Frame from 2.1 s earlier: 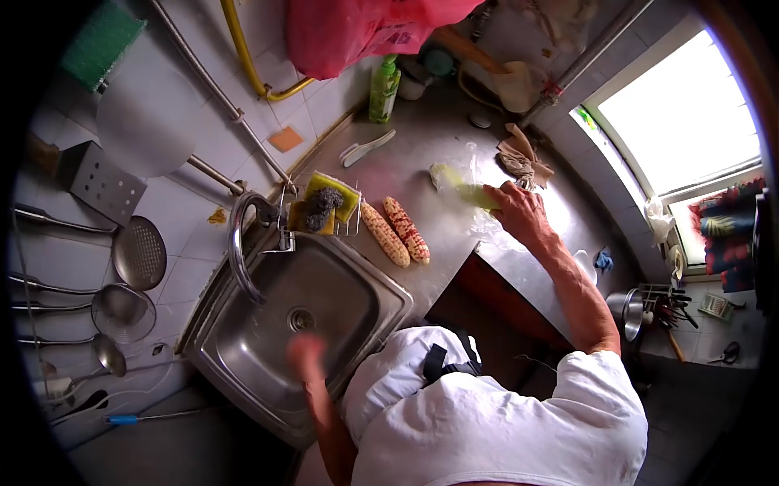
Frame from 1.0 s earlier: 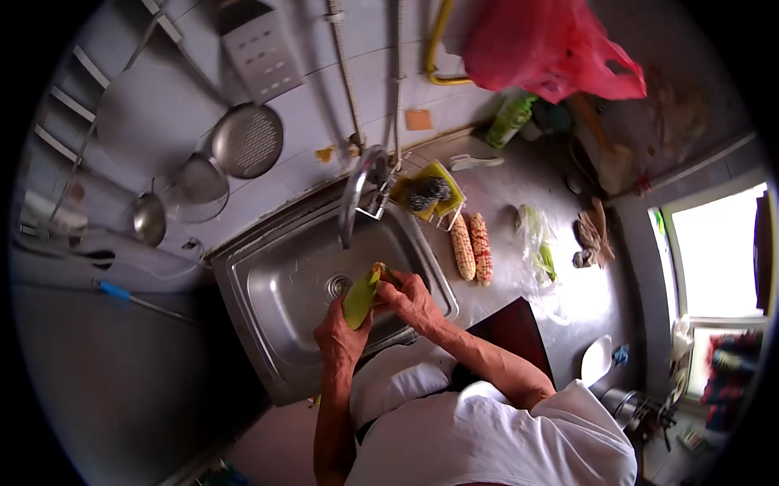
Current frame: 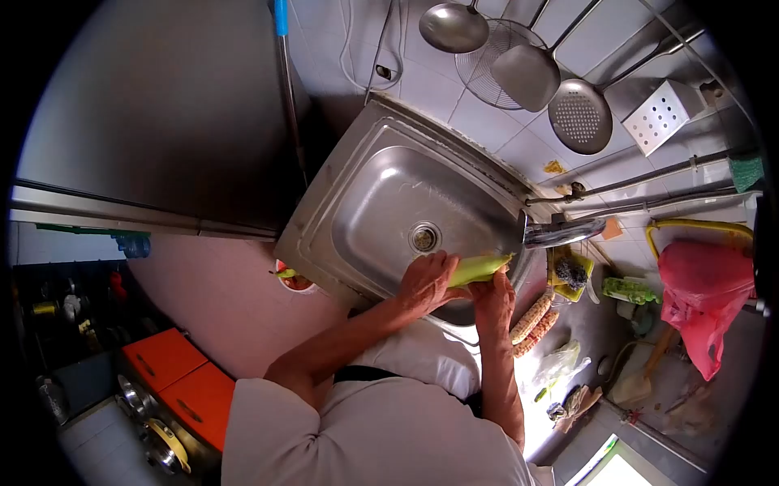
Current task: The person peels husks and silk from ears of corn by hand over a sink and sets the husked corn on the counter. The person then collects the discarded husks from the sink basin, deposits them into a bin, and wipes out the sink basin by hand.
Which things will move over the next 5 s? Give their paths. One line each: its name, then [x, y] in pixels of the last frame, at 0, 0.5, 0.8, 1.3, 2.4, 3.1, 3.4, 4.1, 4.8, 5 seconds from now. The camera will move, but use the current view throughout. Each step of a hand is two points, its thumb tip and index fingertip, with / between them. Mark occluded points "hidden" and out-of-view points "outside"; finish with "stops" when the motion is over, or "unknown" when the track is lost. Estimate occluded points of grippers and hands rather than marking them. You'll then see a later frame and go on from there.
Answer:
ear of speckled corn: [472, 270] [458, 261] [443, 245] [436, 214] [473, 257] [468, 275] [463, 287] [465, 274] [447, 278] [444, 290]
bunch of green corn husks: hidden hidden hidden hidden hidden hidden [422, 218] [469, 193] [466, 198] [472, 226]
single green husk leaf: hidden hidden [439, 286] [440, 295] [479, 296] stops
left hand: [463, 293]/[455, 263] [448, 240]/[470, 245] [445, 218]/[449, 241] [421, 187]/[442, 199] [463, 204]/[473, 224] [462, 213]/[466, 234] [399, 154]/[409, 167] [473, 250]/[464, 258] [471, 264]/[466, 267] [467, 283]/[463, 282]
right hand: [502, 269]/[488, 262] [493, 250]/[475, 259] [475, 257]/[456, 275] [467, 282]/[469, 268] [485, 268]/[504, 245] [461, 274]/[465, 250] [463, 322]/[471, 274] [487, 273]/[466, 276] [507, 255]/[496, 261] [495, 244]/[489, 251]

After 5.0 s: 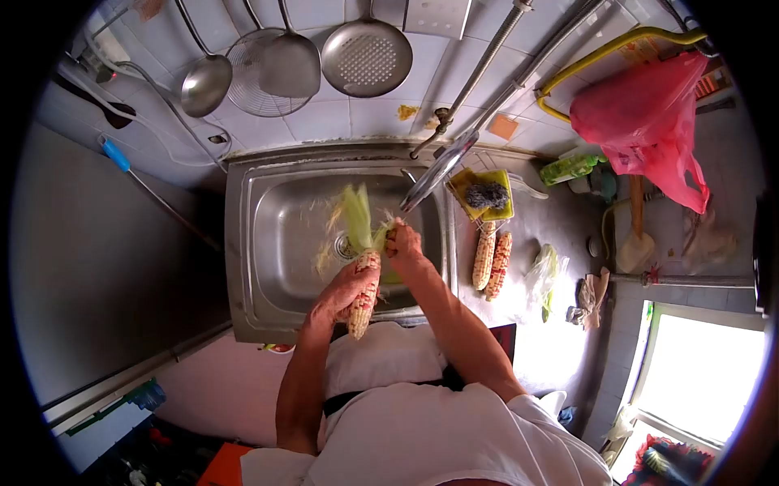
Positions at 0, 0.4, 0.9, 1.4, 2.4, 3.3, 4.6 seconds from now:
ear of speckled corn: [364, 293] [346, 268] [365, 265] [373, 252] [350, 261] [381, 259] [352, 247]
bunch of green corn husks: [359, 219] [307, 220] [332, 209] [356, 207] [285, 184] [292, 221] [285, 259]
left hand: [378, 275]/[378, 274] [321, 243]/[336, 247] [323, 232]/[330, 243] [378, 254]/[388, 263] [306, 191]/[326, 202] [312, 234]/[313, 246] [324, 219]/[342, 227]
right hand: [398, 217]/[395, 227] [368, 243]/[381, 216] [366, 279]/[359, 264] [371, 266]/[381, 247] [353, 290]/[352, 279] [381, 249]/[374, 261] [361, 277]/[368, 265]

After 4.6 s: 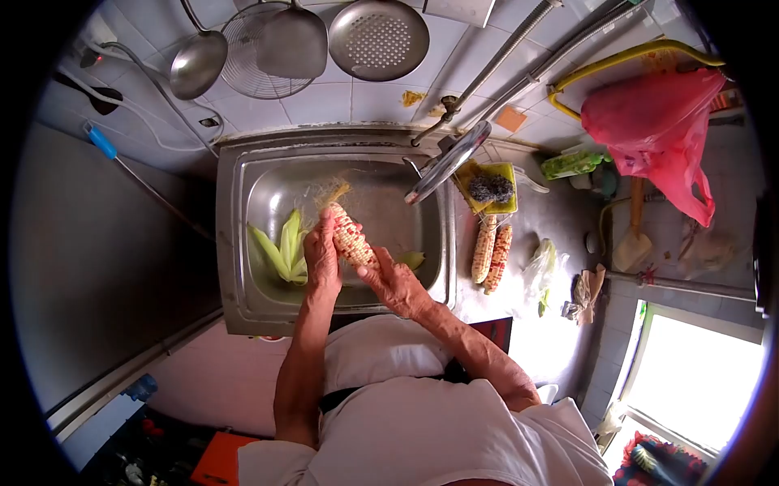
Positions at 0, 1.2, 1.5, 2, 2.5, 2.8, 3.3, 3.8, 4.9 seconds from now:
ear of speckled corn: [353, 241] [332, 251] [335, 255] [471, 256] [512, 256] stops
ear of speckled corn: [544, 277] [544, 277] [544, 277] [544, 277] [544, 277] [552, 280] [534, 274] [549, 288] [377, 257]
clear plastic bag: [542, 282] [542, 282] [542, 282] [542, 282] [542, 282] [542, 282] [542, 282] [543, 314] [470, 335]
left hand: [324, 210]/[342, 218] [310, 204]/[325, 216] [314, 217]/[325, 224] [389, 232]/[387, 236] [381, 258]/[381, 257] [369, 257]/[368, 258] [377, 261]/[376, 261] [479, 279]/[479, 278] [350, 249]/[357, 218]
right hand: [362, 272]/[368, 258] [369, 280]/[385, 304] [385, 272]/[393, 235] [470, 285]/[476, 275] [512, 274]/[525, 265] [559, 304]/[565, 297] [536, 298]/[544, 295] [560, 313]/[569, 310] [499, 346]/[500, 331]

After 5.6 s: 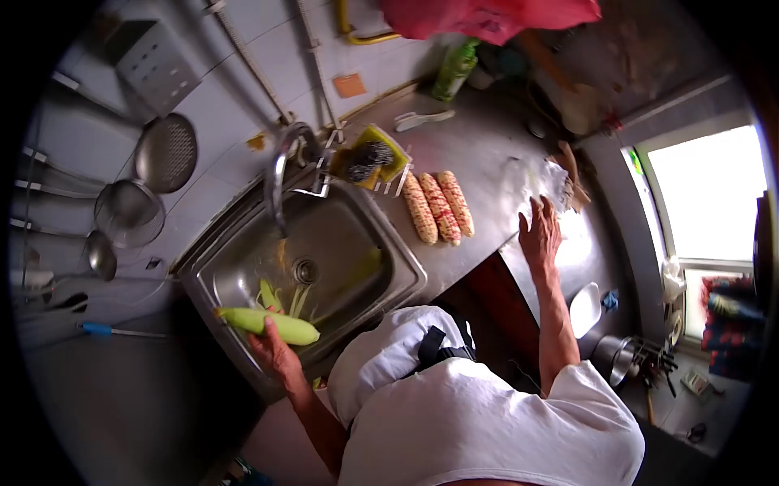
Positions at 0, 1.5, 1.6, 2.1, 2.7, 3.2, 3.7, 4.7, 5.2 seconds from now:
ear of speckled corn: [270, 324] [299, 299] [306, 297] [282, 311] [285, 317] [293, 300] [291, 290] [310, 291] [264, 294]
bunch of green corn husks: hidden hidden hidden hidden hidden [280, 299] [306, 283] [311, 248] [284, 244]
left hand: [266, 319]/[256, 312] [303, 311]/[276, 302] [310, 312]/[281, 301] [284, 312]/[278, 300] [250, 295]/[265, 291] [239, 296]/[253, 288] [302, 316]/[278, 288] [314, 312]/[283, 300] [275, 276]/[266, 274]
right hand: [521, 220]/[534, 198] [300, 271]/[296, 272] [301, 279]/[299, 272] [286, 303]/[300, 303] [303, 329]/[306, 318] [308, 291]/[300, 284] [305, 249]/[288, 261] [307, 247]/[303, 259] [276, 246]/[268, 259]

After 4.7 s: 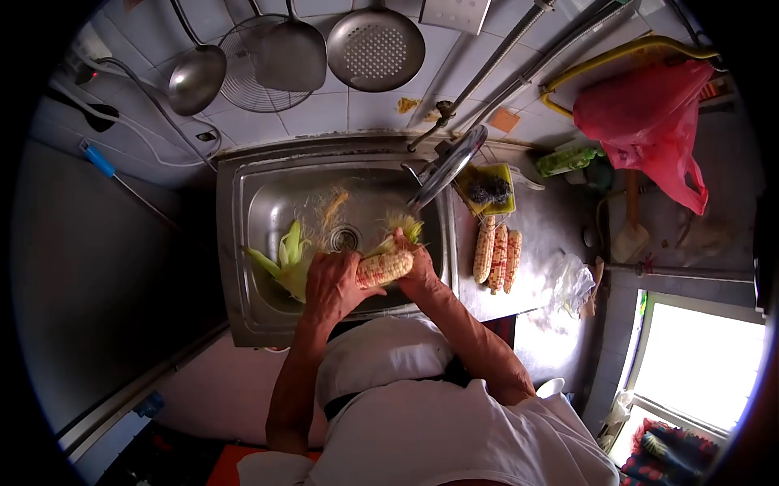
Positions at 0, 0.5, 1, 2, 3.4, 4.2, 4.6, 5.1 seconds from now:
ear of speckled corn: [382, 269] [338, 246] [321, 242] [344, 226] [320, 274] [318, 253] [314, 250] [301, 244]
bunch of green corn husks: [405, 231] [394, 213] [376, 259] [379, 286] [379, 276] [373, 269] [376, 282] [380, 259]
left hand: [378, 290]/[358, 263] [363, 236]/[350, 227] [298, 213]/[310, 218] [342, 205]/[344, 205] [304, 243]/[327, 258] [289, 225]/[322, 231] [317, 235]/[311, 241] [296, 233]/[299, 231]
right hand: [403, 228]/[391, 235] [385, 211]/[366, 216] [367, 242]/[369, 263] [344, 257]/[345, 231] [357, 298]/[345, 285] [351, 289]/[349, 263] [350, 287]/[361, 280] [363, 280]/[372, 246]

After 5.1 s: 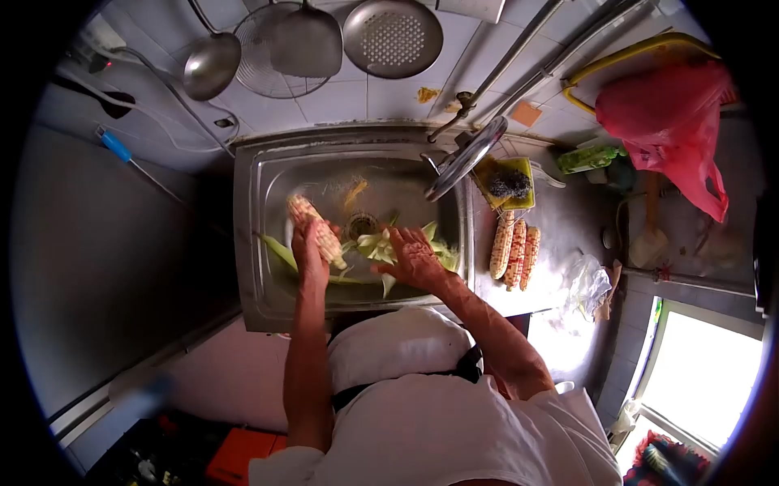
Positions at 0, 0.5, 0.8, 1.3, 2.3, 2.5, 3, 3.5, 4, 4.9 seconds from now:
ear of speckled corn: [316, 231] [347, 241] [366, 255] [391, 242] [386, 237] [380, 243] [387, 247] [385, 250] [385, 246] [359, 258]
bunch of green corn husks: [396, 249] [391, 212] stops
left hand: [311, 220]/[315, 218] [332, 215]/[332, 204] [337, 218]/[346, 230] [303, 232]/[298, 217] [350, 229]/[358, 250] [378, 244]/[380, 269] [255, 223]/[271, 244] [364, 235]/[366, 262] [314, 233]/[308, 219] [334, 227]/[363, 223]
right hand: [376, 269]/[388, 235] [362, 277]/[369, 240] [379, 283]/[385, 249] [402, 270]/[411, 244] [415, 242]/[388, 263] [408, 247]/[389, 268] [411, 253]/[389, 265] [403, 254]/[391, 274] [393, 273]/[392, 272] [417, 232]/[405, 256]

